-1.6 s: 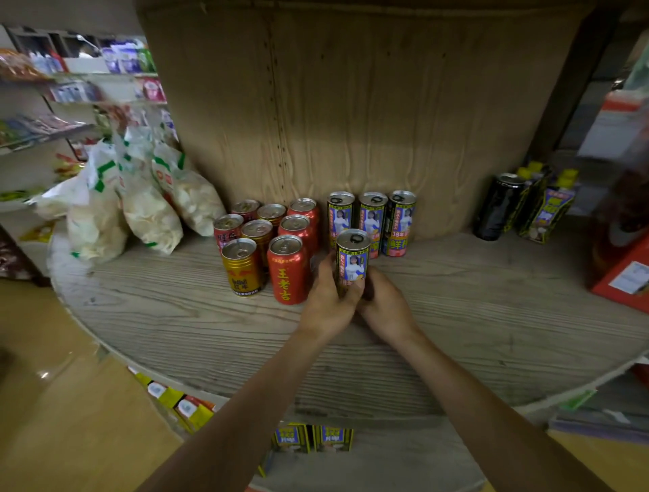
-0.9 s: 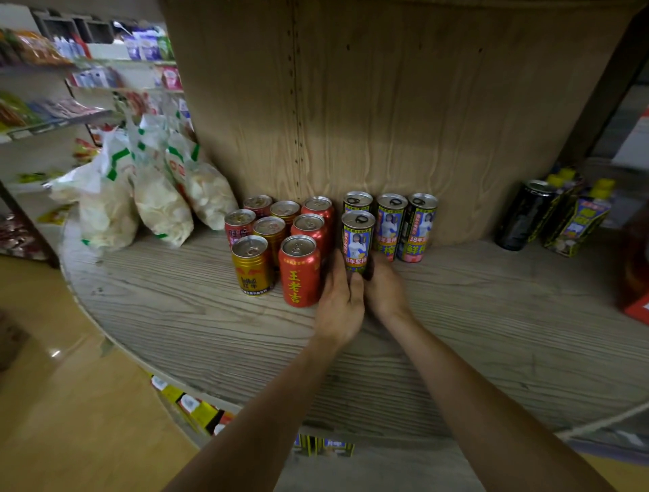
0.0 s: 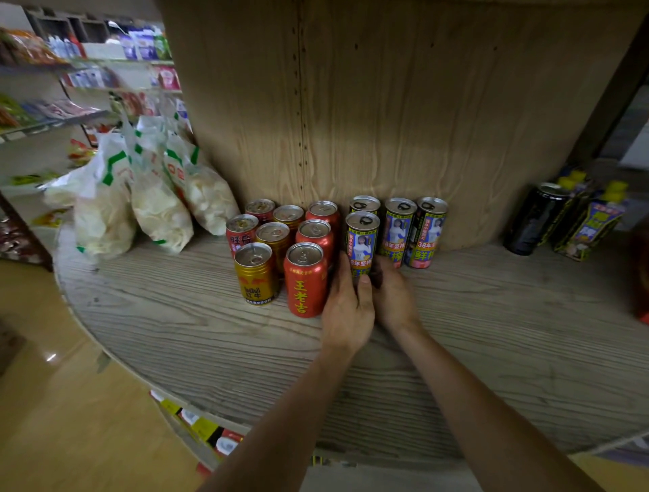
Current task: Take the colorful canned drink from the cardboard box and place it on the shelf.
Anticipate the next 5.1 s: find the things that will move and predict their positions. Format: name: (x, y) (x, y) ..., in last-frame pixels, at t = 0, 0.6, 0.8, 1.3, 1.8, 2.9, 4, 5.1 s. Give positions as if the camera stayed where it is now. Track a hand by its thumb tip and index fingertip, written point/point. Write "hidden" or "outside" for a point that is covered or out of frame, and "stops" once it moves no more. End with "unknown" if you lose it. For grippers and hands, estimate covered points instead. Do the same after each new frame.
colorful slim drink can: (361, 243) (362, 244) (362, 243) (356, 256) stops
left hand: (361, 276)/(340, 250) (364, 278)/(341, 251) (363, 279)/(339, 251) (369, 336)/(370, 305) outside outside outside outside
right hand: (357, 279)/(365, 260) (358, 277)/(367, 261) (358, 279)/(368, 261) (382, 328)/(378, 317) outside outside outside outside

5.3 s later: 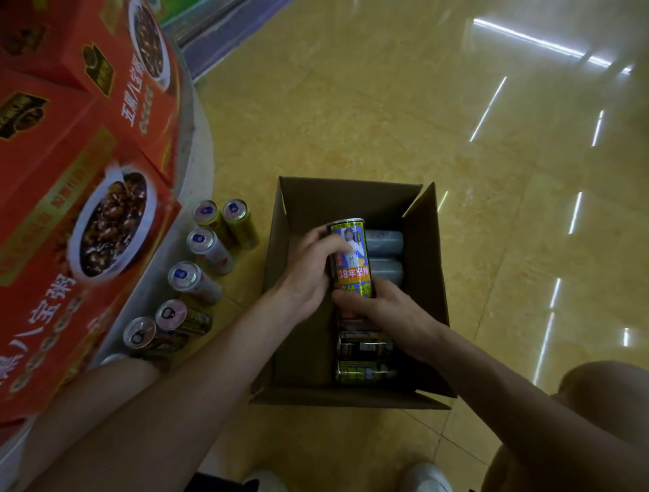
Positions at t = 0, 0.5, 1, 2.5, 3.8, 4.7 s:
colorful slim drink can: (351, 264) (346, 252) (346, 244) hidden hidden hidden
left hand: (352, 252)/(352, 234) (350, 227)/(356, 217) (368, 241)/(351, 213) unknown
right hand: (334, 295)/(338, 291) (332, 276)/(327, 271) (331, 268)/(321, 260) unknown

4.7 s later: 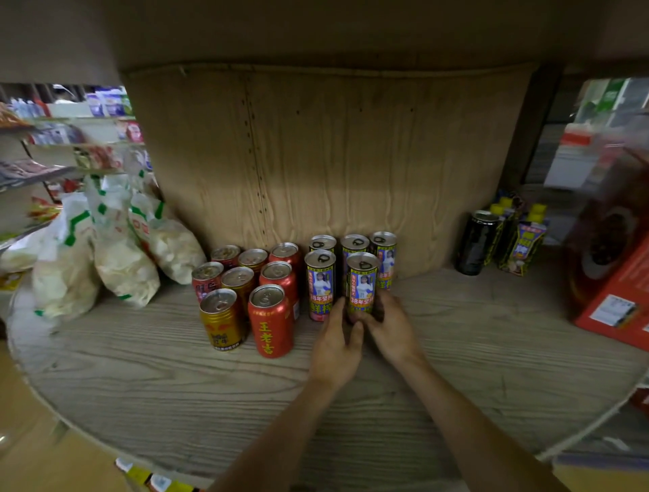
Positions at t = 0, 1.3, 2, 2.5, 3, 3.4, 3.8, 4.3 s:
left hand: (364, 323)/(341, 298) (352, 355)/(351, 335) outside outside outside outside outside outside
right hand: (352, 314)/(363, 293) (377, 350)/(380, 349) outside outside outside outside outside outside

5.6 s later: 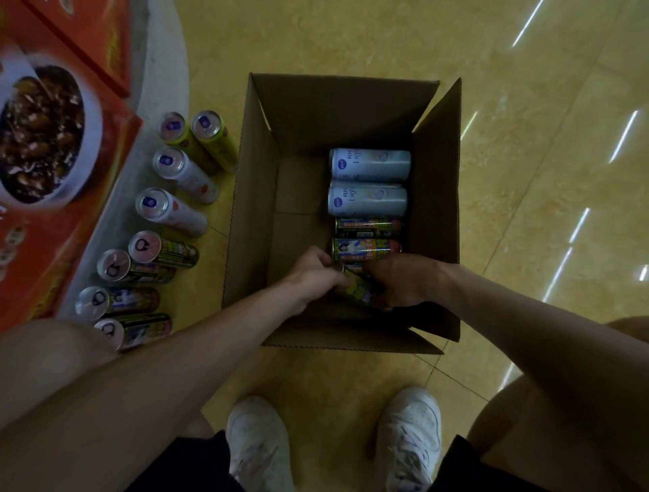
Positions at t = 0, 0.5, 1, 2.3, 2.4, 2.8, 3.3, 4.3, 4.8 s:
colorful slim drink can: (357, 287) (331, 203) (322, 191) (241, 292) hidden hidden hidden hidden hidden
left hand: (352, 279)/(334, 260) (314, 168)/(316, 176) (322, 149)/(338, 155) (245, 244)/(252, 213) unknown
right hand: (376, 301)/(365, 276) (333, 245)/(349, 218) (318, 234)/(309, 231) (186, 470)/(256, 336) unknown

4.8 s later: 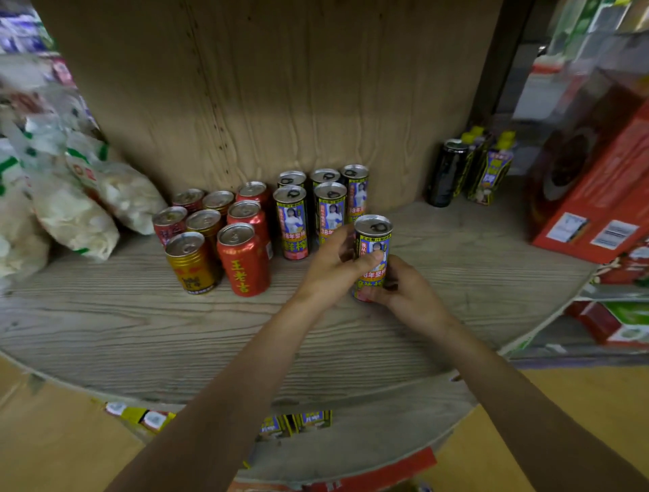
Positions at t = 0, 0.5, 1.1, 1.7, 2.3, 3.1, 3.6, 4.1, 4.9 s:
colorful slim drink can: (371, 256) (367, 226) (362, 216) (362, 215) (364, 216) (362, 221) (362, 221) hidden hidden
left hand: (376, 257)/(372, 232) (367, 260)/(351, 236) (362, 262)/(349, 231) (361, 264)/(348, 232) (360, 270)/(350, 238) (407, 486)/(407, 450) outside outside outside
right hand: (357, 295)/(364, 266) (364, 256)/(368, 235) (355, 245)/(363, 227) (354, 244)/(365, 230) (356, 256)/(366, 234) (452, 479)/(457, 478) outside outside outside

